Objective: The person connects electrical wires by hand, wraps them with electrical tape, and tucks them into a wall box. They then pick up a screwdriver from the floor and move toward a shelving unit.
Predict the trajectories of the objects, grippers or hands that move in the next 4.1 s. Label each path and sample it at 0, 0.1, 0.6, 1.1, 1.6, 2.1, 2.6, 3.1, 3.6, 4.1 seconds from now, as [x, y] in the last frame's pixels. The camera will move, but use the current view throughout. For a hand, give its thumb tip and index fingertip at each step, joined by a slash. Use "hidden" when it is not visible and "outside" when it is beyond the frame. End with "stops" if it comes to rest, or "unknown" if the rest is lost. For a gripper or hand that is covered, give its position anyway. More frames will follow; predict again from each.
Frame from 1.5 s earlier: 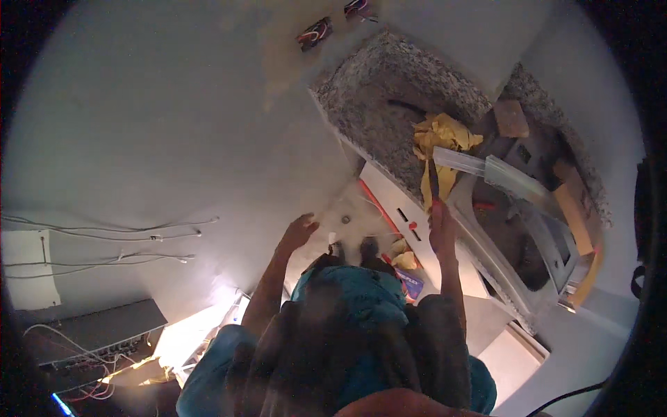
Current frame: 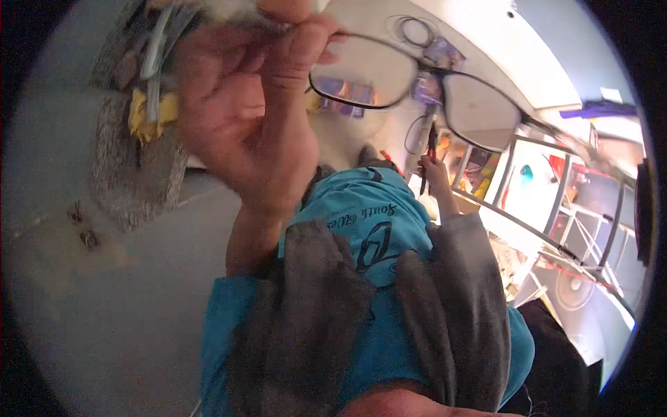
black-framed eyeglasses: [432, 83] [428, 77] [296, 131] [277, 152] [262, 146] [235, 158] [245, 154] [236, 154] [255, 132] [378, 66]
dark hand tool with red handle: [429, 154] [435, 160] [428, 201] [410, 233] [419, 197] [383, 177] hidden hidden hidden hidden
left hand: [296, 43]/[295, 19] [356, 40]/[351, 28] [299, 134]/[294, 133] [274, 160]/[270, 156] [262, 146]/[259, 144] [230, 159]/[228, 156] [242, 154]/[241, 151] [230, 155]/[229, 154] [246, 127]/[244, 125] [345, 49]/[347, 43]
right hand: [423, 156]/[419, 162] [429, 161]/[427, 166] [425, 213]/[425, 217] [404, 232]/[407, 234] [414, 209]/[415, 207] [379, 179]/[380, 188] [380, 177]/[377, 187] [372, 172]/[375, 177] [371, 160]/[374, 165] [433, 73]/[418, 61]

